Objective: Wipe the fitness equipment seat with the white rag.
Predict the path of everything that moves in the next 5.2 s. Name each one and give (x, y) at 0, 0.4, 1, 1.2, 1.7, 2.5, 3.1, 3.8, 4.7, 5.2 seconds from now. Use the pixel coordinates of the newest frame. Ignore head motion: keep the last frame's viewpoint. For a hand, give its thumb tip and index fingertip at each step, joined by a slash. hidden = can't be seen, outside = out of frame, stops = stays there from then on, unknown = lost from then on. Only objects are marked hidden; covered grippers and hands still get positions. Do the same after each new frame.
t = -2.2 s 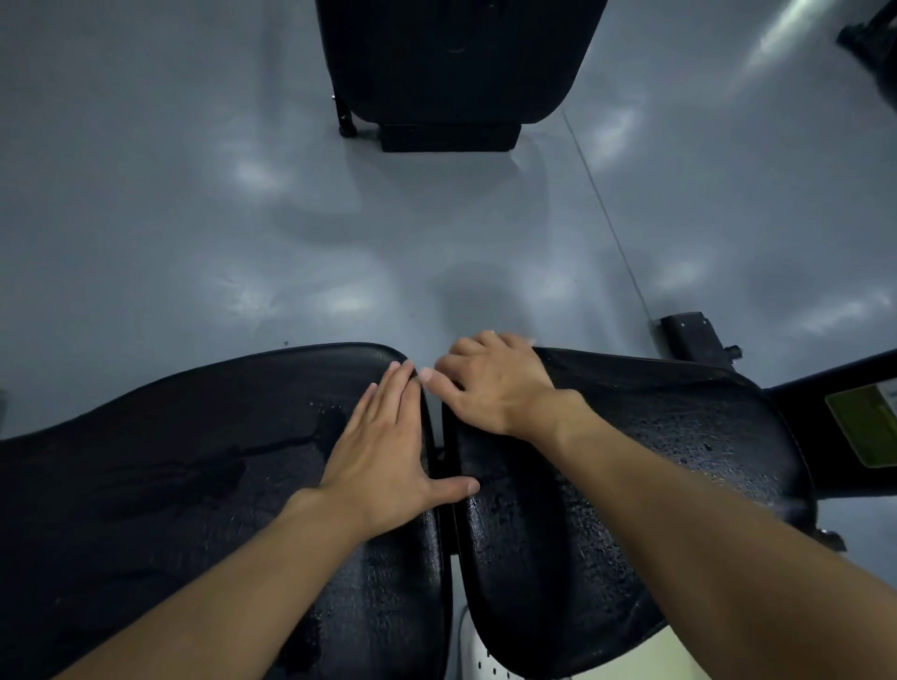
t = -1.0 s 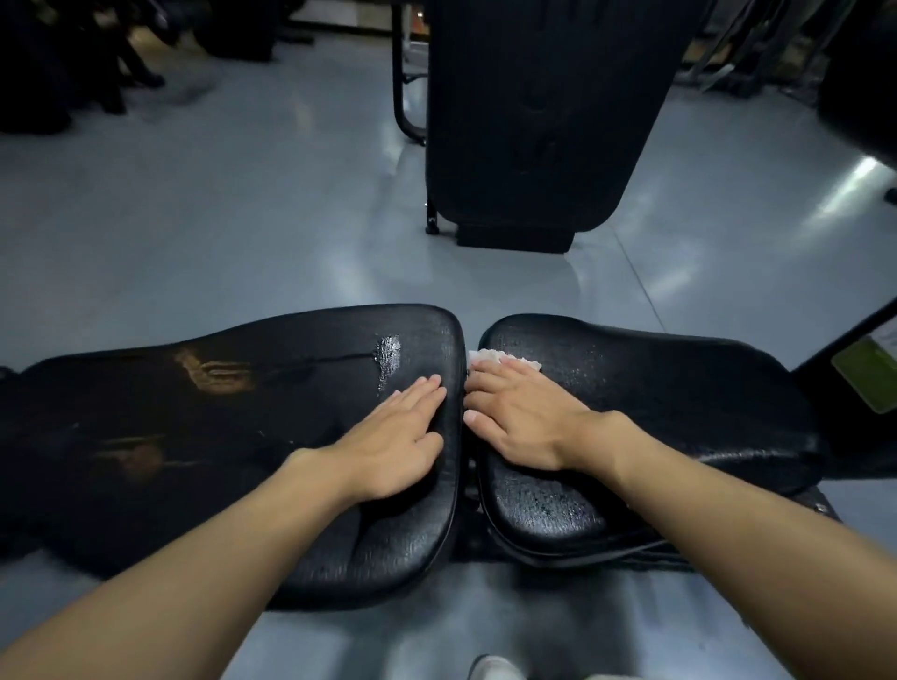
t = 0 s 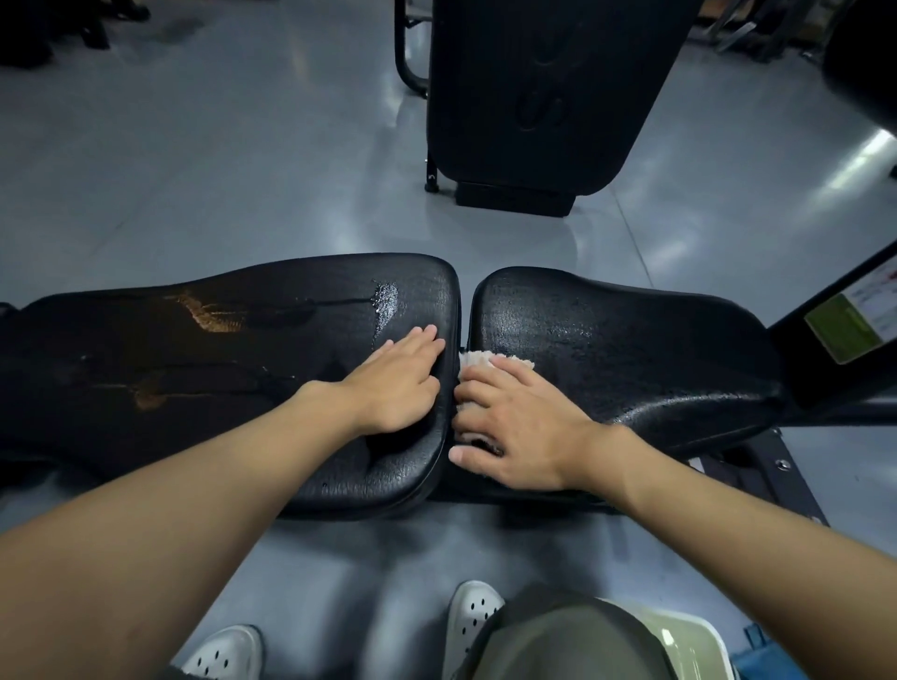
white rag: (486, 370) (474, 391) (486, 364) (493, 419) (645, 414) (402, 365) (398, 349) (402, 365) (402, 314) (355, 444)
left hand: (427, 374)/(440, 332) (427, 374)/(441, 334) (428, 371)/(442, 337) (452, 382)/(489, 348) (490, 397)/(527, 378) (342, 406)/(359, 381) (349, 415)/(359, 343) (336, 426)/(357, 329) (338, 422)/(357, 329) (299, 436)/(325, 339)
right hand: (452, 450)/(463, 432) (464, 428)/(465, 431) (465, 423)/(468, 412) (490, 501)/(489, 481) (648, 466)/(621, 437) (387, 402)/(382, 366) (375, 373)/(391, 341) (375, 388)/(392, 358) (381, 333)/(393, 304) (336, 467)/(356, 417)

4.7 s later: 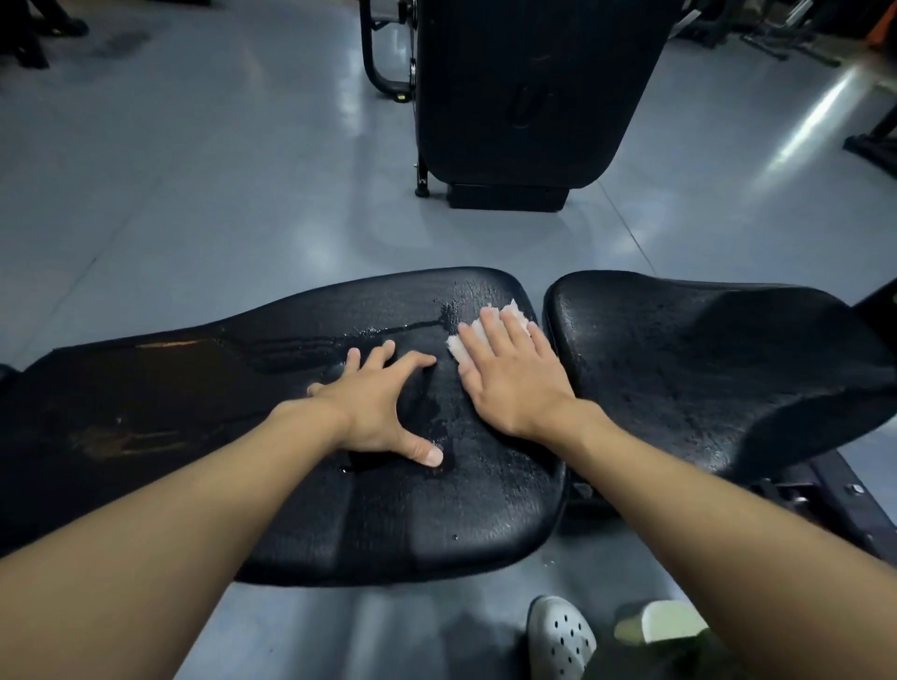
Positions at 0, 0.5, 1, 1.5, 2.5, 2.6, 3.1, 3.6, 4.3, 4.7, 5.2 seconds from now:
white rag: (482, 334) (474, 486) (443, 354) (433, 284) (435, 433) (430, 445) (455, 421) (367, 494) (338, 513) (344, 512) (364, 471)
left hand: (444, 463)/(435, 355) (402, 483)/(401, 370) (400, 480)/(400, 370) (400, 482)/(402, 376) (399, 477)/(394, 373) (398, 478)/(395, 375) (360, 447)/(375, 356) (349, 472)/(377, 361) (334, 457)/(369, 359) (336, 449)/(365, 360) (312, 456)/(348, 362)
right hand: (467, 358)/(466, 324) (465, 516)/(463, 455) (428, 371)/(441, 324) (426, 290)/(437, 261) (421, 444)/(425, 388) (423, 441)/(432, 367) (455, 404)/(464, 394) (344, 488)/(379, 483) (329, 513)/(342, 445) (329, 495)/(365, 423) (343, 465)/(387, 399)

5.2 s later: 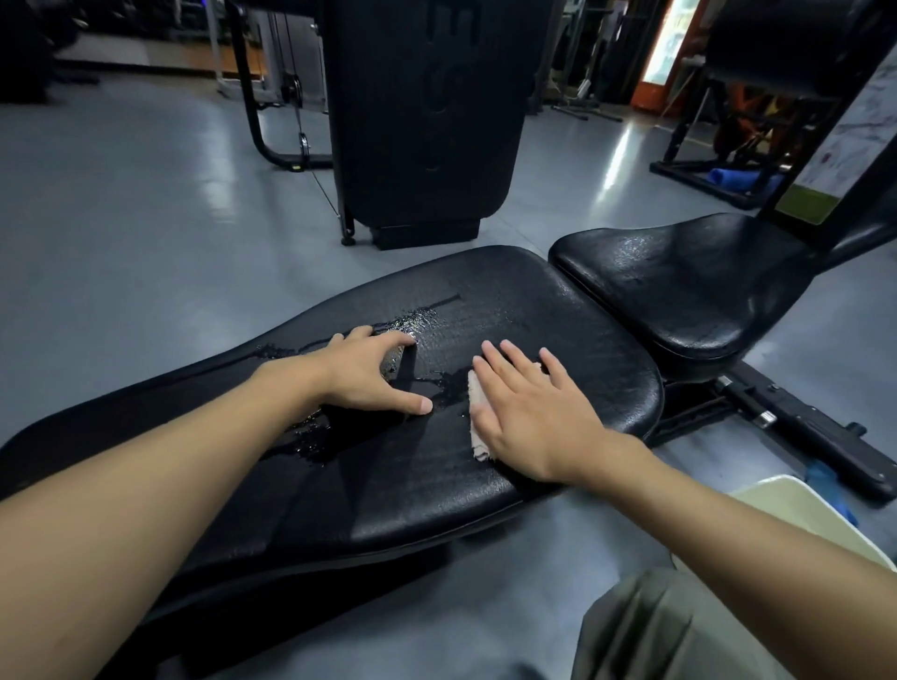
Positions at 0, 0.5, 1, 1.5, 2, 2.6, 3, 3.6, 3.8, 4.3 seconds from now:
white rag: (485, 412) (433, 280) (434, 307) (491, 435) (450, 344) (413, 272) (443, 354) (465, 424) (433, 380) (372, 287)
left hand: (433, 411)/(413, 340) (427, 416)/(413, 336) (426, 412)/(410, 335) (436, 413)/(410, 336) (391, 426)/(370, 341) (389, 429)/(371, 341) (393, 424)/(371, 341) (345, 443)/(339, 357) stops
right hand: (480, 397)/(474, 351) (422, 281)/(428, 261) (425, 302)/(420, 276) (476, 438)/(462, 385) (415, 372)/(410, 332) (371, 293)/(370, 272) (408, 387)/(396, 347) (439, 464)/(414, 412) (404, 412)/(387, 364) (337, 306)/(340, 281)

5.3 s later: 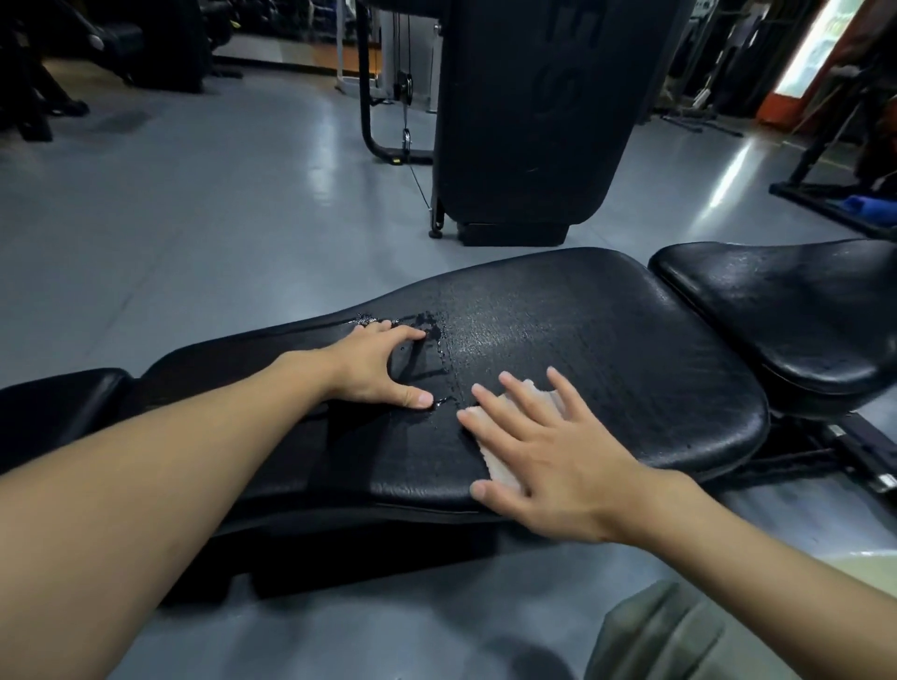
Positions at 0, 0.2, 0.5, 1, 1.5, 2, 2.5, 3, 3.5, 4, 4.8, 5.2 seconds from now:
white rag: (513, 435) (508, 422) (479, 359) (449, 275) (447, 326) (435, 457) (412, 362) (401, 370) (390, 379) (390, 435) (367, 396) (357, 380)
left hand: (430, 406)/(424, 334) (413, 412)/(405, 333) (379, 412)/(378, 339) (379, 410)/(376, 335) (374, 408)/(373, 341) (368, 413)/(367, 354) (359, 410)/(369, 352) (361, 410)/(368, 347) (354, 411)/(365, 351) (332, 414)/(356, 361) (327, 412)/(349, 359) (317, 418)/(335, 363)
right hand: (471, 478)/(463, 413) (475, 456)/(471, 415) (440, 385)/(430, 350) (416, 288)/(406, 275) (419, 348)/(403, 319) (425, 491)/(402, 419) (398, 373)/(392, 337) (386, 291)/(394, 275) (378, 394)/(375, 354) (370, 449)/(366, 395) (361, 303)/(372, 282) (342, 395)/(345, 354)

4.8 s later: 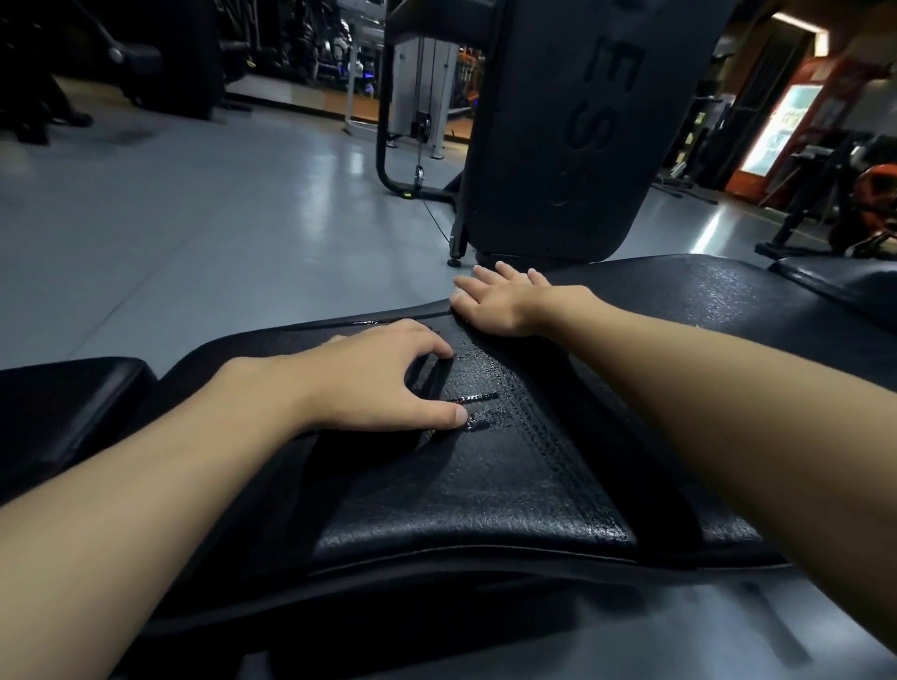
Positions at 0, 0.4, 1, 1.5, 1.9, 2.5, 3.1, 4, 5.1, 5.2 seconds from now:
white rag: (504, 399) (480, 380) (490, 418) (461, 370) (442, 340) (491, 475) (409, 323) (419, 483) (364, 380) (363, 412)
left hand: (472, 414)/(458, 355) (458, 422)/(443, 358) (426, 412)/(425, 359) (416, 404)/(413, 357) (405, 413)/(405, 359) (394, 418)/(393, 361) (370, 408)/(381, 356) (352, 434)/(354, 370) (324, 436)/(328, 360) (325, 438)/(329, 362)
right hand: (454, 295)/(456, 276) (470, 396)/(457, 347) (481, 433)/(454, 376) (418, 302)/(424, 285) (419, 358)/(417, 318) (476, 509)/(431, 419) (392, 317)/(390, 294) (408, 526)/(373, 433) (344, 392)/(344, 346) (343, 430)/(340, 374)

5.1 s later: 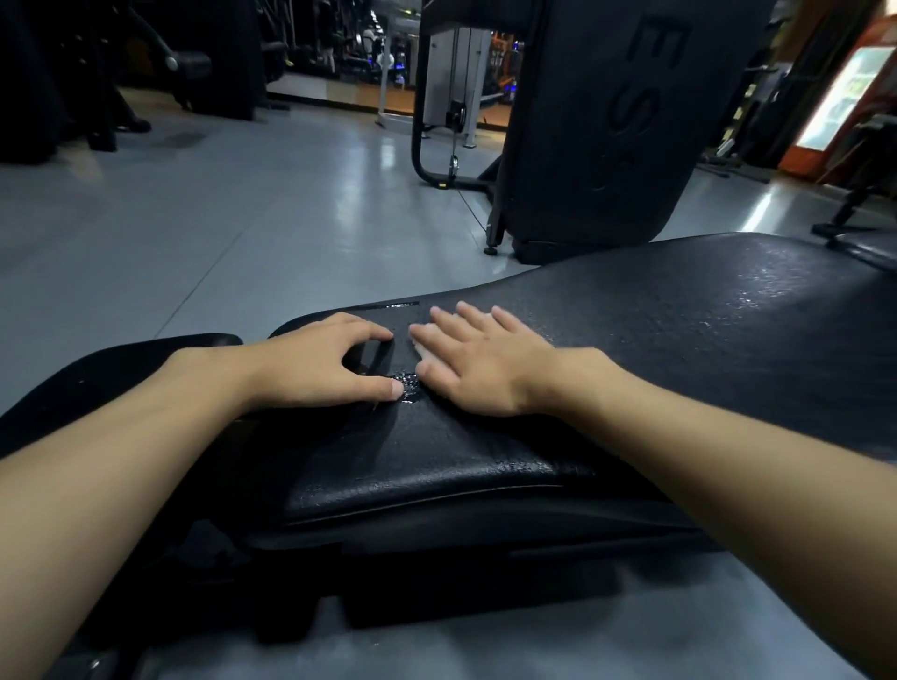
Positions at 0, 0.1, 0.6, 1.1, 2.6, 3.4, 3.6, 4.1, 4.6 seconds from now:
white rag: (432, 351) (435, 377) (444, 409) (407, 310) (370, 316) (351, 452) (346, 447) (342, 330) (316, 373)
left hand: (408, 393)/(398, 334) (410, 395)/(399, 335) (381, 400)/(384, 342) (374, 413)/(382, 339) (337, 412)/(344, 342) (308, 430)/(319, 356) (296, 432)/(308, 356) (286, 428)/(305, 346) (264, 446)/(284, 353)
right hand: (418, 360)/(412, 321) (421, 390)/(412, 345) (425, 427)/(404, 369) (391, 305)/(396, 284) (357, 314)/(360, 292) (344, 487)/(321, 408) (329, 475)/(305, 407) (325, 327)/(325, 302) (300, 387)/(298, 341)

